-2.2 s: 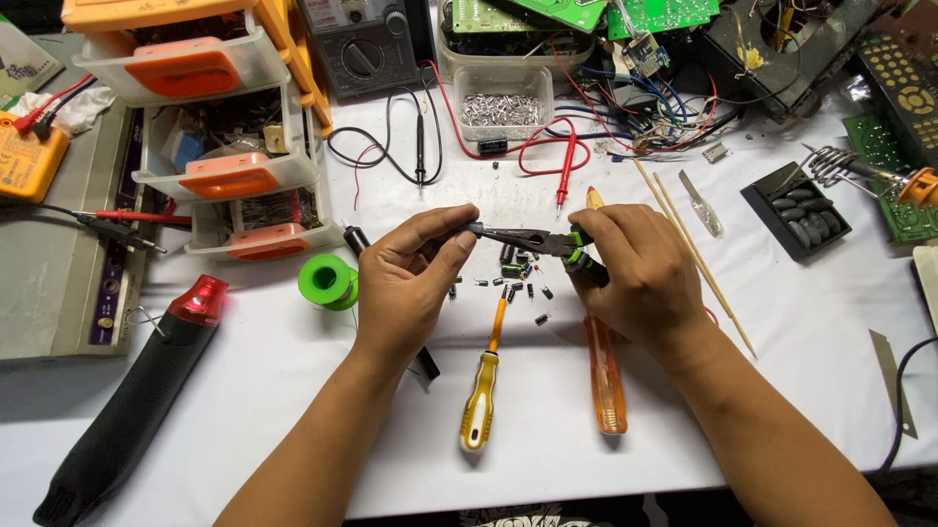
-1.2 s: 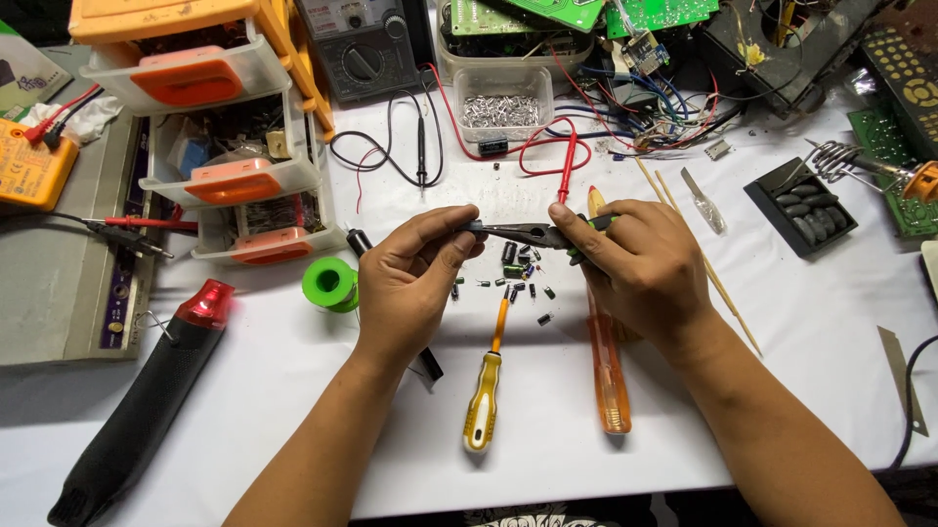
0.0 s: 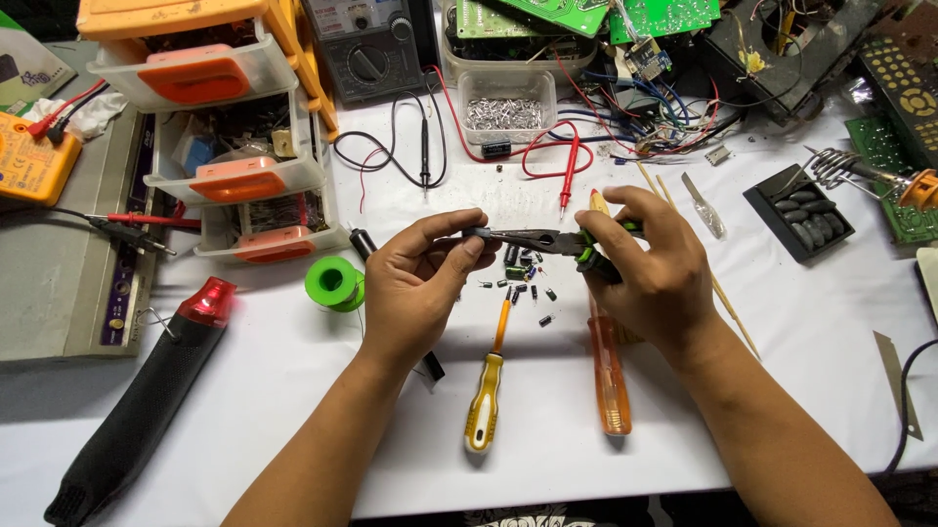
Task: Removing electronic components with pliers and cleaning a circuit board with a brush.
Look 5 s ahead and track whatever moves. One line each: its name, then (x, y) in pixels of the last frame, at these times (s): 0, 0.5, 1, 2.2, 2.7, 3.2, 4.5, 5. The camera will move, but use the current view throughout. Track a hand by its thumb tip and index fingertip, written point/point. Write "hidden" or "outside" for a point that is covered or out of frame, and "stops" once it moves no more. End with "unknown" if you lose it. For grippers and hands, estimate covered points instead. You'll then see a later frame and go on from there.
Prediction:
green and black needle-nose pliers: (566, 243) (569, 252) (552, 239) (638, 220) (705, 312) (688, 307) stops
small dark blue capacitor: (475, 233) (482, 235) (472, 222) (467, 220) (450, 228) stops
black cylindrical capacitor: hidden hidden hidden hidden (487, 261) (487, 261) hidden (477, 200)
left hand: (480, 243)/(479, 216) (484, 248)/(485, 221) (466, 236)/(465, 213) (464, 233)/(459, 198) (483, 253)/(486, 216) (380, 342)/(374, 302) (458, 240)/(489, 226) (475, 212)/(480, 200)
right hand: (582, 231)/(577, 210) (590, 240)/(577, 231) (587, 231)/(554, 206) (642, 240)/(639, 191) (696, 347)/(717, 293) (673, 351)/(707, 300) (584, 261)/(566, 235) (584, 268)/(566, 245)

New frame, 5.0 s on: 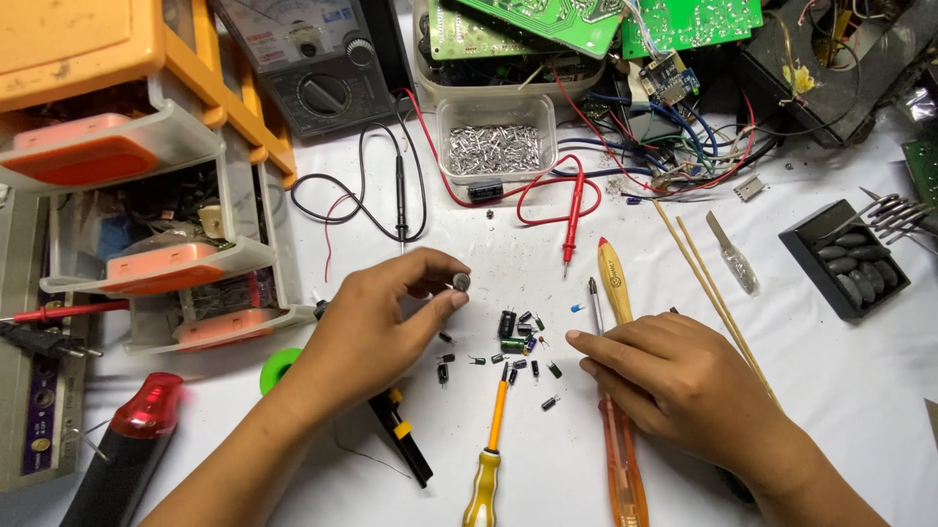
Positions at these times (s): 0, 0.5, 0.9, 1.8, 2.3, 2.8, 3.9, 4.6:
green and black needle-nose pliers: (736, 486) (736, 486) (736, 486) (736, 486) (736, 486) (736, 409) (589, 288) (575, 313)
black cylindrical capacitor: (460, 281) (423, 255) (417, 248) (466, 310) stops
black cylindrical capacitor: (506, 324) (506, 324) (506, 324) (506, 324) (513, 311) (461, 246) (454, 261) (453, 283)
left hand: (458, 300)/(464, 279) (415, 257)/(438, 247) (403, 248)/(420, 212) (480, 331)/(485, 303) (528, 325)/(493, 326) (468, 276)/(476, 244) (454, 289)/(455, 253) (465, 309)/(473, 269)
right hand: (592, 366)/(570, 339) (592, 366)/(571, 336) (592, 366)/(570, 336) (595, 358)/(578, 338) (730, 376)/(728, 326) (712, 431)/(741, 361) (600, 320)/(582, 247) (625, 302)/(593, 281)

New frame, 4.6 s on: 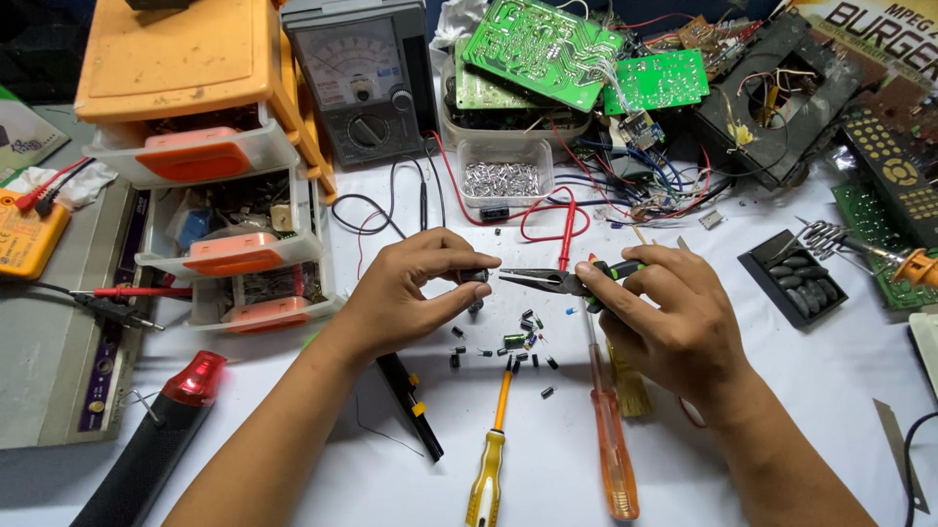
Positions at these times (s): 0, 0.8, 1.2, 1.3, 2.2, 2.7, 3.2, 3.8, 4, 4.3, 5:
green and black needle-nose pliers: (572, 283) (564, 292) (567, 294) (570, 297) (571, 300) (571, 292) (572, 289) (568, 295) (572, 296) (573, 300) (573, 304)
black cylindrical capacitor: (472, 275) (479, 288) (480, 289) (480, 291) (481, 297) (480, 291) (479, 288) (480, 293) (479, 293) (482, 298) (484, 306)
left hand: (484, 289)/(491, 257) (490, 299)/(503, 277) (491, 299)/(503, 279) (490, 301)/(503, 279) (493, 311)/(502, 283) (492, 305)/(499, 275) (492, 303)/(501, 275) (494, 308)/(503, 281) (495, 307)/(502, 282) (494, 310)/(503, 286) (494, 319)/(506, 297)
right hand: (610, 293)/(584, 271) (602, 301)/(576, 285) (600, 297)/(582, 280) (600, 292)/(591, 267) (599, 279)/(600, 280) (602, 281)/(584, 266) (599, 281)/(586, 273) (599, 287)/(586, 279) (602, 283)/(588, 266) (595, 282)/(596, 269) (599, 282)/(604, 281)

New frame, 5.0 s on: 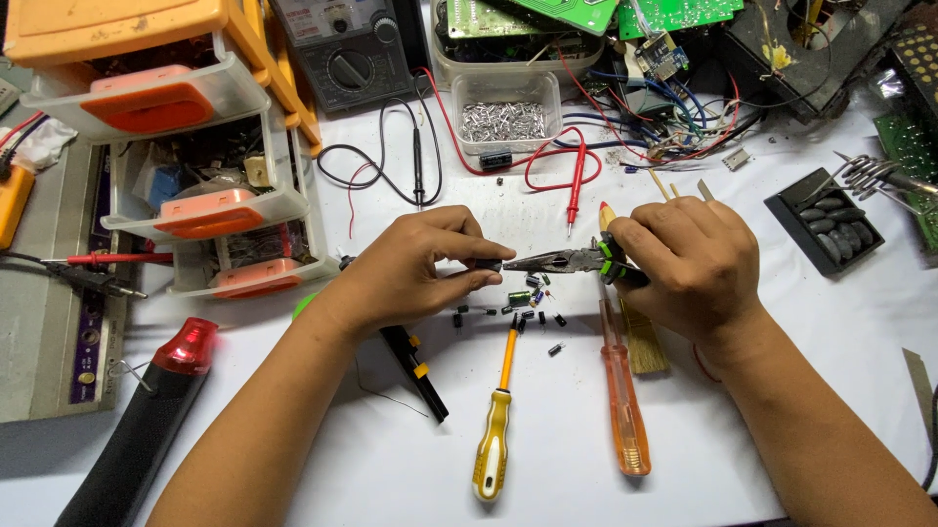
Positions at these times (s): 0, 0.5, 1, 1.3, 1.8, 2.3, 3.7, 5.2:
green and black needle-nose pliers: (585, 259) (586, 257) (588, 263) (585, 250) (594, 229) (590, 233) (580, 245) (580, 245)
black cylindrical capacitor: (487, 263) (487, 263) (488, 264) (483, 251) (470, 210) (477, 228) (479, 244) (483, 246)
left hand: (498, 277)/(510, 254) (500, 273)/(513, 252) (501, 276)/(511, 254) (494, 263)/(504, 240) (474, 223)/(480, 207) (489, 242)/(496, 221) (493, 257)/(506, 234) (496, 256)/(507, 240)
right hand: (612, 234)/(618, 233) (613, 232)/(612, 223) (610, 237)/(623, 236) (606, 231)/(616, 221) (627, 245)/(624, 189) (630, 232)/(623, 190) (612, 225)/(603, 208) (618, 228)/(602, 207)

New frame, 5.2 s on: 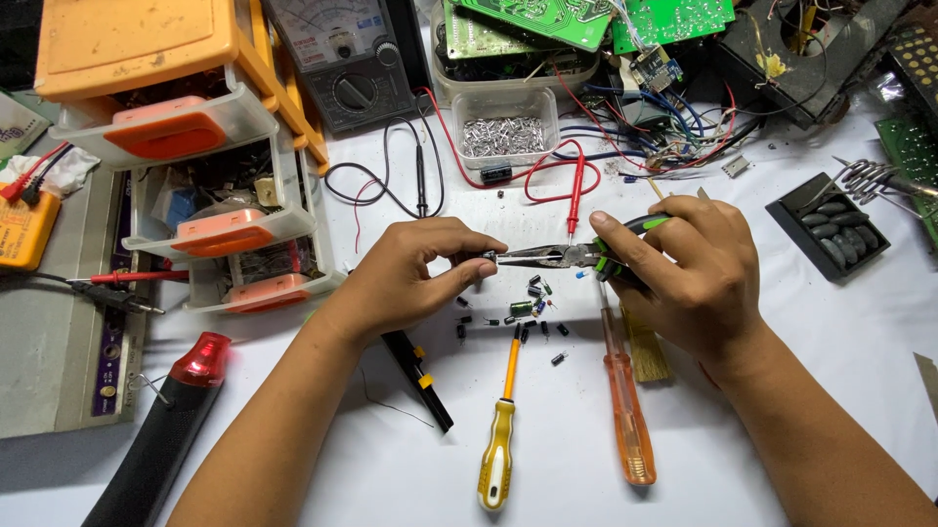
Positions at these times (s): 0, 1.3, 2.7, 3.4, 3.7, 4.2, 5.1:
green and black needle-nose pliers: (577, 255) (578, 267) (584, 239) (699, 280) (690, 305) (681, 307) (696, 312)
black cylindrical capacitor: (482, 258) (476, 267) (460, 222) (452, 199) (431, 199) (430, 201) (464, 249)
left hand: (495, 268)/(506, 252) (497, 279)/(506, 257) (453, 219)/(474, 212) (446, 208)/(459, 194) (428, 190)/(430, 172) (440, 206)/(444, 197) (468, 260)/(478, 245)
right hand: (615, 237)/(597, 218) (612, 247)/(604, 244) (624, 251)/(611, 214) (711, 330)/(720, 264) (689, 368)/(719, 300) (679, 377)/(704, 312) (594, 284)/(584, 261)

